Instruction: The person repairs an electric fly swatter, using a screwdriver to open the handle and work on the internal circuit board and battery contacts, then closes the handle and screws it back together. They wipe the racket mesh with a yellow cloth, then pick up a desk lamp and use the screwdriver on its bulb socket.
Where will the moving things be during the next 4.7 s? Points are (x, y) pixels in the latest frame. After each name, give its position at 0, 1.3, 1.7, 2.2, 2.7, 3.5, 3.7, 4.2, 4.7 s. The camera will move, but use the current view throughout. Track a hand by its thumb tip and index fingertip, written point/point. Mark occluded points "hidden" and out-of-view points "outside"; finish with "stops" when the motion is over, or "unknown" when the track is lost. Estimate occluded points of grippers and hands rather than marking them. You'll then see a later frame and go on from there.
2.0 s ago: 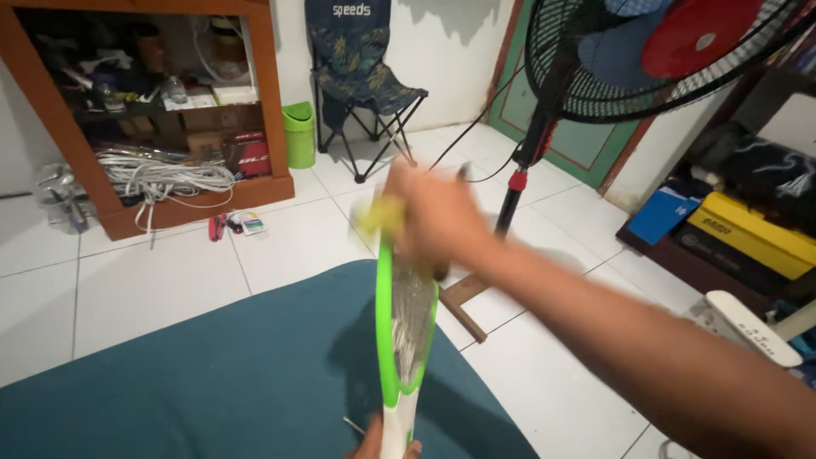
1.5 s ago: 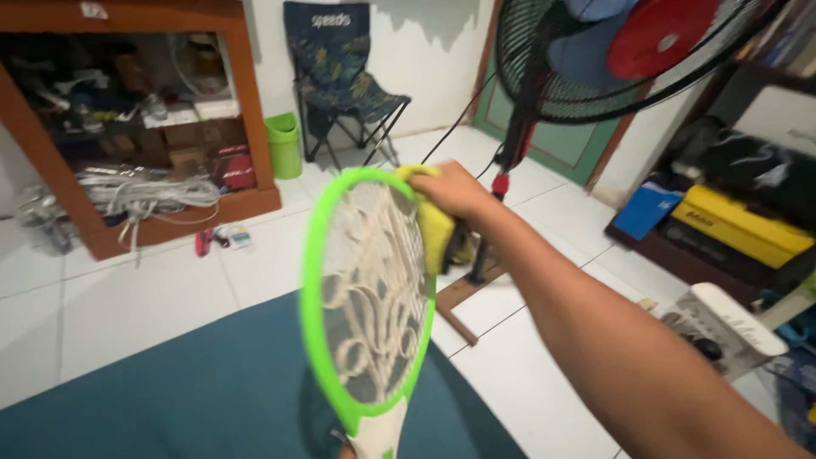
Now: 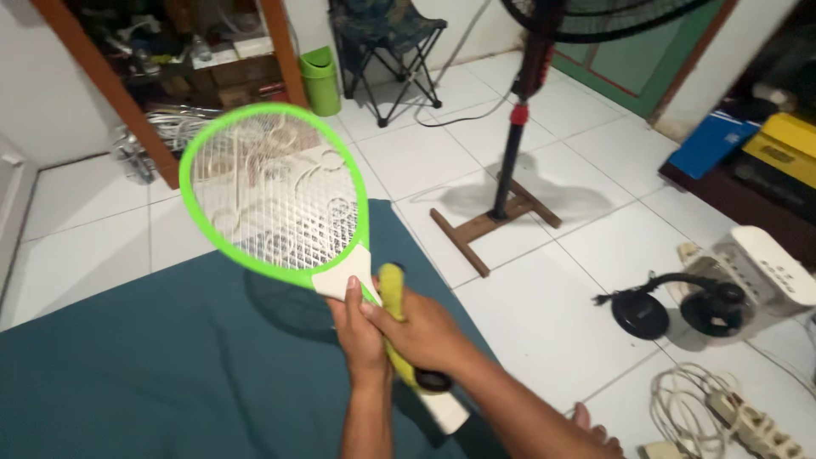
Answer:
green and white electric fly swatter: (312, 240) (470, 332) (478, 332) (496, 307) stops
yellow and black cloth: (400, 331) (562, 355) stops
black desk lamp: (676, 300) (676, 300) (676, 293) (473, 264) (256, 313) (320, 328) (323, 324) (275, 323) (293, 327)
yellow screwdriver with clear handle: (356, 344) (356, 344) (356, 344) (356, 344) (356, 344) (381, 298) (403, 291) (394, 267) (355, 275)
left hand: (348, 281)/(346, 267) (499, 337)/(492, 342) (524, 356)/(497, 343) (470, 287)/(449, 246) (257, 296)/(257, 278) (307, 320)/(332, 298) (295, 338)/(312, 295) (331, 332)/(342, 320) (325, 360)/(344, 375)
right hand: (366, 313)/(378, 313) (611, 304)/(634, 324) (649, 270)/(646, 281) (448, 236)/(452, 239) (395, 354)/(404, 334) (405, 311)/(390, 322) (426, 306)/(413, 314) (417, 292)/(411, 280) (378, 300)/(377, 307)

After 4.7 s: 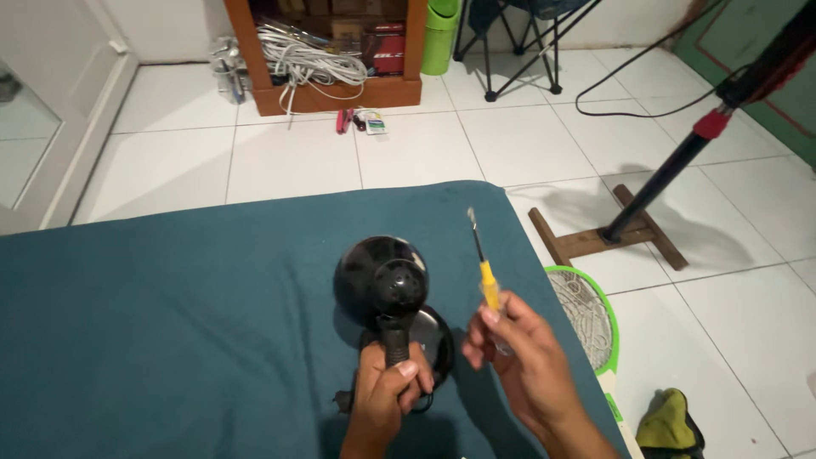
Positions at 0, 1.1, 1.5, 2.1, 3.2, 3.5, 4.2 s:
black desk lamp: (393, 321) (417, 316) (368, 345) (345, 349) (373, 352) (396, 383) (369, 399)
yellow screwdriver with clear handle: (490, 283) (527, 254) (450, 242) (527, 345) (552, 347) (576, 342) (469, 390)
left hand: (410, 364)/(424, 386) (369, 305)/(366, 271) (278, 306)/(329, 321) (313, 307)/(330, 324) (322, 304)/(341, 293) (293, 303)/(317, 293) (289, 296)/(310, 307)
right hand: (490, 313)/(483, 320) (465, 295)/(503, 298) (425, 297)/(448, 297) (500, 359)/(480, 366) (534, 351)/(520, 361) (554, 342)/(542, 364) (501, 424)/(499, 375)

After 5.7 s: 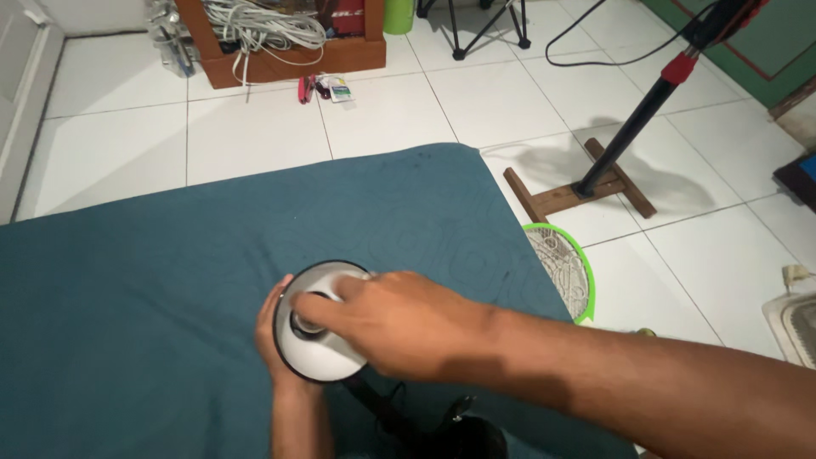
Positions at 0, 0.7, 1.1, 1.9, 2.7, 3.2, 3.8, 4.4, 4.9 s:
black desk lamp: (357, 376) (351, 376) (348, 373) (349, 374) (361, 384) (358, 367) (374, 368) (386, 359) (384, 359)
yellow screwdriver with clear handle: hidden (335, 308) (335, 305) (334, 304) (470, 282) (334, 307) (379, 322) (397, 295) (390, 299)
left hand: (279, 289)/(289, 274) (279, 286)/(290, 276) (279, 287)/(291, 274) (280, 286)/(291, 276) (287, 283)/(303, 284) (303, 279)/(311, 284) (315, 272)/(325, 280) (328, 265)/(342, 276) (324, 266)/(336, 277)
right hand: (347, 338)/(308, 311) (340, 329)/(313, 279) (336, 326)/(307, 262) (339, 327)/(308, 261) (437, 243)/(431, 245) (327, 332)/(338, 298) (375, 342)/(374, 319) (378, 303)/(379, 265) (370, 308)/(361, 294)

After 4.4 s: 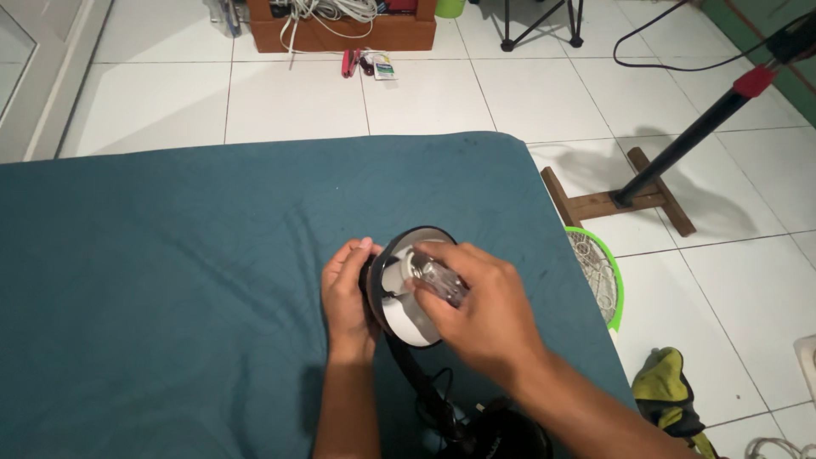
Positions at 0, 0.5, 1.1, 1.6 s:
yellow screwdriver with clear handle: (437, 278) (429, 282) (393, 297) (444, 270)
right hand: (417, 284)/(422, 246) (407, 287)/(400, 273) (386, 306)/(384, 284) (420, 281)/(423, 275)

